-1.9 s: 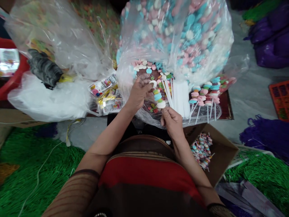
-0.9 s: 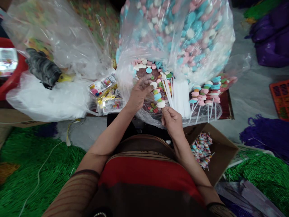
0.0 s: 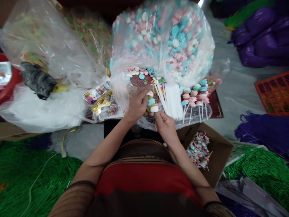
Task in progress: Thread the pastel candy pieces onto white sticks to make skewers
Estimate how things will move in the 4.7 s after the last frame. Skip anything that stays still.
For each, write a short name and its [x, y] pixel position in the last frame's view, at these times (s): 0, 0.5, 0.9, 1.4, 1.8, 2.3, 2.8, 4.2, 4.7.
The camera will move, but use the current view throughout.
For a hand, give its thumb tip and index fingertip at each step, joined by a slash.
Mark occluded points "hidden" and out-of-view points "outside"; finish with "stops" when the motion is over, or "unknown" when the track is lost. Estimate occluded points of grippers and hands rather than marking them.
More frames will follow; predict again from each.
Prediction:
candy skewer with white, green and blue pieces: [153, 106] [154, 105] [152, 105] [163, 102] [196, 89] [193, 91] stops
white candy piece: [150, 94] [151, 94] [146, 95] [157, 91] [196, 81] [194, 83] stops
white stick: hidden hidden hidden hidden hidden hidden hidden [171, 117] [169, 112]
left hand: [149, 95]/[154, 86] [147, 96]/[152, 91] [146, 86]/[147, 90] [152, 88]/[153, 90] [143, 91]/[141, 90] [145, 99]/[146, 101] [144, 100]/[146, 101] [150, 84]/[151, 83] [148, 85]/[152, 85]
right hand: [154, 112]/[151, 117] [153, 109]/[149, 115] [151, 113]/[148, 115] [168, 111]/[160, 115] [195, 98]/[193, 94] [173, 97]/[172, 94] [175, 94]/[175, 96] [168, 103]/[167, 104] [165, 100]/[161, 100]

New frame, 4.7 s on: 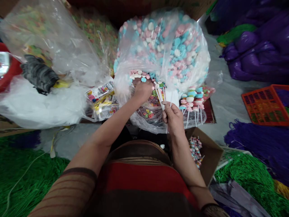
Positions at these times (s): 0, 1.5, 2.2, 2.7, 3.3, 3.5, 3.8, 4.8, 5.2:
white stick: [169, 115] [163, 105] [154, 108] [154, 110] [155, 110] [158, 110] [169, 109] stops
pink candy piece: hidden [148, 98] [148, 95] [149, 97] [149, 98] [153, 101] [166, 99] [171, 99] [170, 99]
left hand: [150, 88]/[152, 88] [148, 98]/[150, 96] [149, 94]/[149, 94] [150, 98]/[149, 93] [150, 99]/[151, 97] [153, 102]/[155, 98] [148, 102]/[151, 101] [150, 103]/[150, 104] [150, 95]/[150, 97]
right hand: [166, 103]/[162, 103] [163, 98]/[160, 101] [152, 107]/[149, 108] [151, 109]/[147, 111] [152, 109]/[151, 114] [156, 108]/[154, 112] [167, 105]/[164, 110] [171, 106]/[167, 111] [170, 106]/[166, 111]

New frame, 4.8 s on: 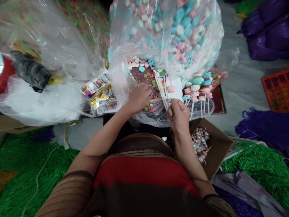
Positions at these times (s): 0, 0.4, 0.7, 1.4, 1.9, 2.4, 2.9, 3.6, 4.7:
white stick: [173, 99] [171, 99] [169, 100] [160, 102] [157, 103] [155, 104] [159, 103] [158, 99] [165, 89]
pink candy piece: [171, 89] [170, 89] [168, 90] [157, 95] [154, 97] [152, 96] [158, 97] [157, 95] [164, 83]
orange gummy ring: hidden hidden hidden [152, 84] [152, 87] [148, 86] [158, 93] [157, 91] [164, 79]
blue and pink candy piece: [142, 69] [142, 69] [142, 69] [142, 69] [142, 69] [142, 69] [142, 69] hidden [146, 86]
left hand: [150, 95]/[150, 96] [150, 86]/[150, 88] [151, 88]/[150, 90] [151, 84]/[150, 84] [148, 89]/[151, 85] [149, 81]/[151, 82] [161, 88]/[164, 93] [139, 69]/[143, 65] [149, 83]/[150, 86]
right hand: [171, 97]/[168, 102] [170, 97]/[166, 102] [169, 99]/[164, 104] [159, 105]/[155, 107] [155, 105]/[153, 110] [155, 105]/[153, 110] [157, 99]/[154, 105] [157, 98]/[152, 103] [157, 89]/[157, 89]

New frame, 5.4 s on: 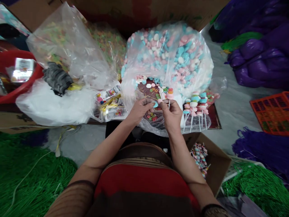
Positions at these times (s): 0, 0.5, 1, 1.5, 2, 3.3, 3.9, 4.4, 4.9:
white stick: [169, 103] [167, 105] [166, 104] [160, 118] [161, 118] [162, 115] [168, 110] [167, 110] [162, 114]
pink candy piece: [170, 96] [167, 99] [167, 98] [159, 114] [159, 114] [161, 112] [168, 108] [166, 108] [162, 110]
orange gummy ring: [170, 92] [167, 94] [167, 94] [157, 110] [157, 111] [160, 109] [168, 105] [166, 105] [160, 106]
blue and pink candy piece: [155, 104] [156, 104] [155, 103] [151, 99] [151, 99] [159, 106] [169, 101] [167, 101] [160, 102]
left hand: [156, 103]/[153, 104] [158, 103]/[155, 103] [155, 103]/[154, 104] [151, 100]/[152, 98] [151, 100]/[152, 98] [156, 109]/[162, 107] [152, 88]/[153, 88] [149, 88]/[151, 89] [154, 92]/[152, 93]
right hand: [161, 102]/[163, 103] [161, 104]/[159, 104] [162, 103]/[160, 102] [158, 120]/[153, 124] [159, 120]/[154, 122] [159, 114]/[159, 123] [167, 110]/[162, 114] [164, 111]/[160, 114] [159, 114]/[154, 114]

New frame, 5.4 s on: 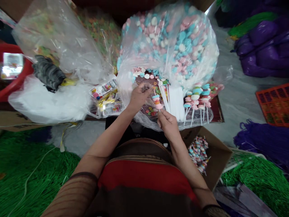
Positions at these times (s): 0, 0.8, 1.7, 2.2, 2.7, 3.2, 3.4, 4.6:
white stick: [160, 110] [156, 112] [159, 109] [159, 109] [168, 102] stops
pink candy piece: [158, 106] [154, 108] [158, 106] [159, 106] [167, 98] stops
orange gummy ring: [157, 102] [153, 104] [156, 102] [158, 102] [167, 94] stops
blue and pink candy piece: [156, 98] [151, 100] [155, 98] [157, 98] [167, 90] stops
yellow-green gummy ring: [152, 87] [147, 87] [154, 94] [157, 94] [167, 86] stops
left hand: [152, 89]/[150, 88] [149, 85]/[145, 84] [153, 90]/[158, 95] [156, 90]/[161, 94] [156, 76]/[158, 73] [154, 79]/[155, 75] [152, 78]/[153, 80] [152, 81]/[152, 82]
right hand: [156, 111]/[153, 113] [154, 112]/[149, 114] [156, 109]/[156, 109] [159, 106]/[157, 112] [168, 101]/[163, 105] stops

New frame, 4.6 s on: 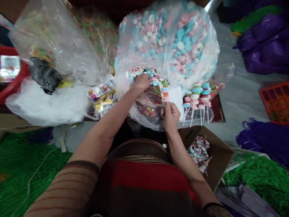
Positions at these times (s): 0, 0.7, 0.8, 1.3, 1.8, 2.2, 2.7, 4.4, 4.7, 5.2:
white stick: [166, 102] [165, 103] [163, 104] [161, 108] [161, 108] [158, 109] [158, 110] [155, 110] stops
pink candy piece: [166, 98] [164, 99] [161, 100] [158, 105] [159, 104] [155, 106] [156, 107] [154, 107] stops
orange gummy ring: [166, 95] [164, 95] [160, 97] [156, 101] [158, 101] [153, 103] [154, 103] [151, 103] stops
blue and pink candy piece: [165, 90] [163, 90] [159, 92] [153, 97] [155, 96] [150, 99] [151, 100] [149, 100] stops
yellow-green gummy ring: [165, 86] [163, 85] [158, 87] [151, 93] [153, 92] [148, 95] stops
pink and blue candy piece: [149, 77] [150, 85] [149, 86] [149, 86] [148, 86] [145, 87] [144, 88] [145, 91] stops
left hand: [150, 81]/[151, 82] [152, 86]/[151, 83] [152, 87]/[150, 86] [151, 85]/[150, 86] [148, 87]/[146, 86] [146, 89]/[145, 84] [145, 90]/[144, 84] [144, 94]/[146, 87] [144, 95]/[148, 89] [145, 95]/[148, 90]
right hand: [166, 102]/[162, 105] [164, 104]/[159, 104] [163, 105]/[159, 104] [160, 110]/[157, 108] [160, 109]/[157, 107] [157, 111]/[153, 110] [157, 110]/[153, 111] [155, 110]/[151, 110] [153, 110]/[150, 109] [152, 111]/[149, 109]

